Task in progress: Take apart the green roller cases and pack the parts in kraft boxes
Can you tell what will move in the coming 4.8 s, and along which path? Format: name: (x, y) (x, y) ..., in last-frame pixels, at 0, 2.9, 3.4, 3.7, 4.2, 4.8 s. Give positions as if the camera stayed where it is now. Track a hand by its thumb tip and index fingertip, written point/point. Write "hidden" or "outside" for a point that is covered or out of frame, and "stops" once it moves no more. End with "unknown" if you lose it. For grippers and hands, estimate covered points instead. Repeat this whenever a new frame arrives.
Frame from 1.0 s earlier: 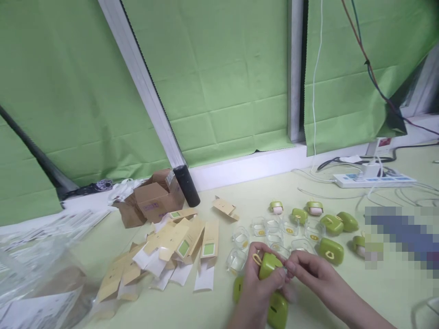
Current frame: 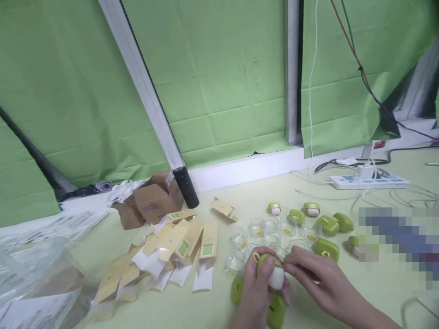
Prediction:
green roller case with yellow loop: (267, 266) hidden (222, 286) stops
green roller case with yellow loop: (327, 249) (328, 249) (263, 252) (251, 251) (256, 255) (250, 248)
white roller insert: (276, 278) (297, 276) stops
white roller insert: hidden hidden (269, 262) (258, 260) (265, 266) (313, 245)
right hand: (288, 266)/(289, 277) (330, 254)/(323, 236) (274, 238)/(272, 247) (272, 258)/(287, 277) (271, 254)/(283, 282) (304, 251)/(305, 242)

